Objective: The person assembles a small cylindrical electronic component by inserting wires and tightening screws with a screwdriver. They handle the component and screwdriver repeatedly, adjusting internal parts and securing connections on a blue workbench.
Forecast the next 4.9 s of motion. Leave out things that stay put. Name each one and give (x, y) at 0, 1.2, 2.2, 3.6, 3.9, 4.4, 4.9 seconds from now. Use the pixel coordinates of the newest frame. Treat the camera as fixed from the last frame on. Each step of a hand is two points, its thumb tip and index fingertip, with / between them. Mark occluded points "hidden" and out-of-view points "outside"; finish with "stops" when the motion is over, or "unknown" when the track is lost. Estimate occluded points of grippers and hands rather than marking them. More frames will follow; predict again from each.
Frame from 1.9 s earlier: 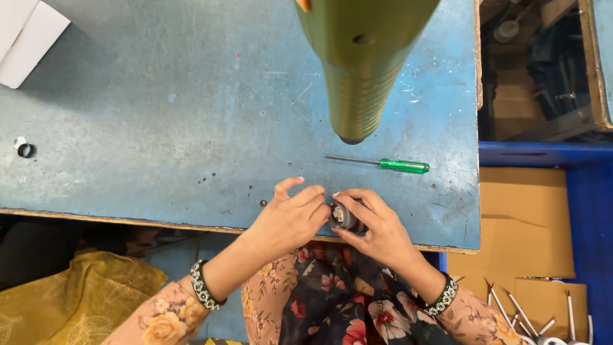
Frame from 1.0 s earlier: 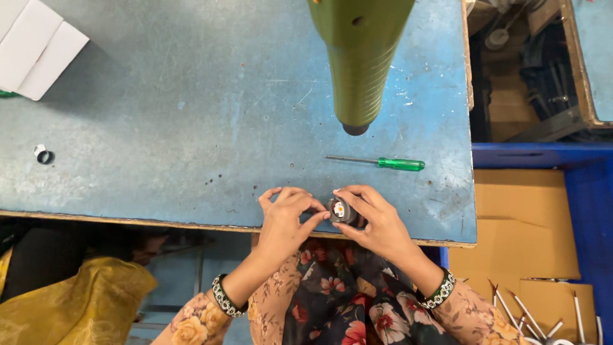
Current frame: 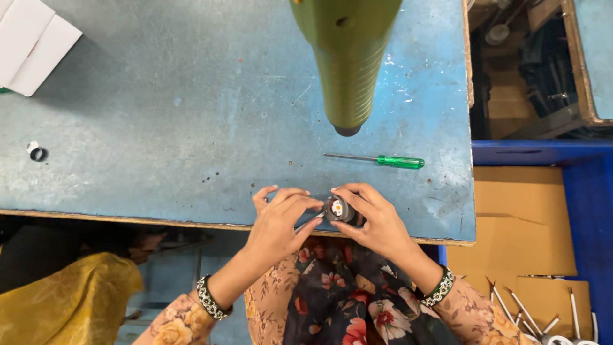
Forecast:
dark cylindrical LED component with white wire: (338, 208) (347, 200) (350, 212) (336, 218) (337, 219) (338, 221) (331, 195)
left hand: (319, 220)/(319, 209) (316, 231)/(310, 212) (320, 231)/(324, 226) outside/(451, 325) (351, 273)/(356, 229) (314, 216)/(333, 193) (329, 203)/(333, 179)
right hand: (336, 224)/(335, 190) (344, 218)/(343, 185) (351, 228)/(345, 205) (337, 235)/(330, 202) (344, 236)/(338, 199) (343, 240)/(345, 200) (340, 210)/(345, 204)

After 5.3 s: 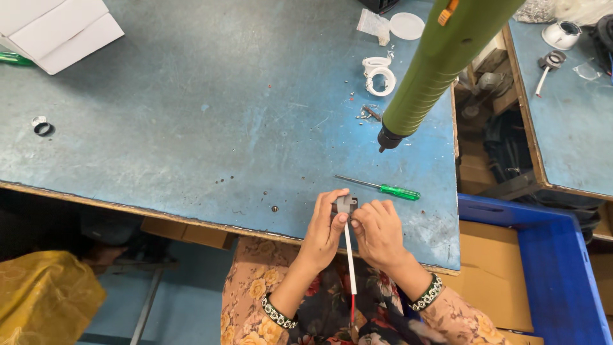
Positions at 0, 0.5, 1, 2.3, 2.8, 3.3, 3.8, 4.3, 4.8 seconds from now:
dark cylindrical LED component with white wire: (345, 205) (348, 205) (317, 201) (309, 221) (324, 216) (339, 211) (331, 211) (327, 207) (322, 207)
green-handled screwdriver: (383, 188) (383, 188) (389, 208) (352, 265) (367, 254) (382, 242) (366, 250) (372, 235) (370, 240)
left hand: (345, 212)/(344, 189) (349, 220)/(344, 194) (300, 193)/(315, 179) (304, 215)/(309, 205) (306, 208)/(313, 203) (328, 200)/(339, 197) (320, 203)/(331, 199) (315, 201)/(325, 196) (312, 203)/(320, 197)
right hand: (352, 220)/(354, 215) (356, 218)/(358, 214) (400, 217)/(389, 214) (367, 262)/(345, 267) (359, 269)/(347, 249) (394, 256)/(377, 233) (375, 249)/(362, 253) (390, 257)/(369, 231) (385, 250)/(358, 232)

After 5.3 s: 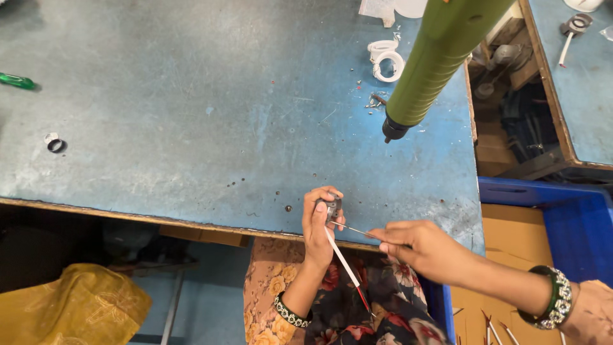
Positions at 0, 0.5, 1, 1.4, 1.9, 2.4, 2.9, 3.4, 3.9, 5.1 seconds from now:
dark cylindrical LED component with white wire: (329, 208) (320, 202) (324, 206) (325, 206) (325, 206) (293, 204) (292, 201) (291, 204) stops
green-handled screwdriver: (375, 237) (369, 224) (373, 231) (373, 224) (380, 219) (386, 209) (388, 196) stops
left hand: (321, 204)/(329, 199) (311, 201)/(317, 193) (307, 195)/(317, 198) (309, 197)/(319, 199) (308, 196)/(317, 195) (279, 198)/(284, 190) (274, 196)/(283, 183) (273, 200)/(282, 188) (276, 200)/(285, 188) (276, 202)/(287, 191)
right hand: (385, 250)/(367, 235) (386, 245)/(362, 221) (377, 242)/(360, 233) (395, 240)/(366, 218) (405, 238)/(371, 219) (386, 225)/(380, 209) (338, 289)/(333, 283) (335, 279)/(332, 273) (333, 277)/(331, 270) (379, 264)/(374, 257)

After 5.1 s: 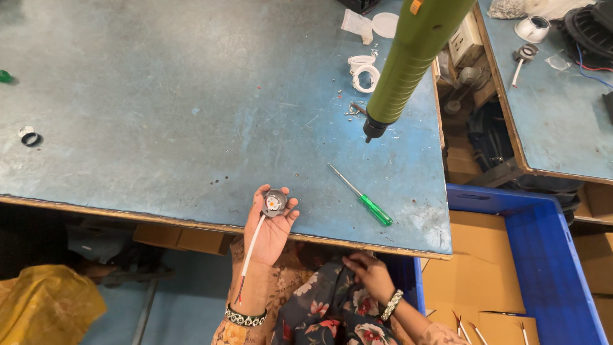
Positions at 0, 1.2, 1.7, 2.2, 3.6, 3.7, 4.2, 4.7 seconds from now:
dark cylindrical LED component with white wire: (274, 203) (281, 167) (276, 166) (275, 166) (284, 168) stops
small silver screw: hidden hidden hidden (349, 113) (281, 174) stops
left hand: (257, 198)/(268, 187) (278, 163)/(281, 154) (264, 159)/(270, 152) (262, 160)/(268, 152) (268, 162)/(279, 156) stops
right hand: (354, 266)/(349, 259) (353, 120)/(356, 117) (366, 109)/(363, 107) (353, 118)/(351, 111) (290, 173)/(286, 170) stops

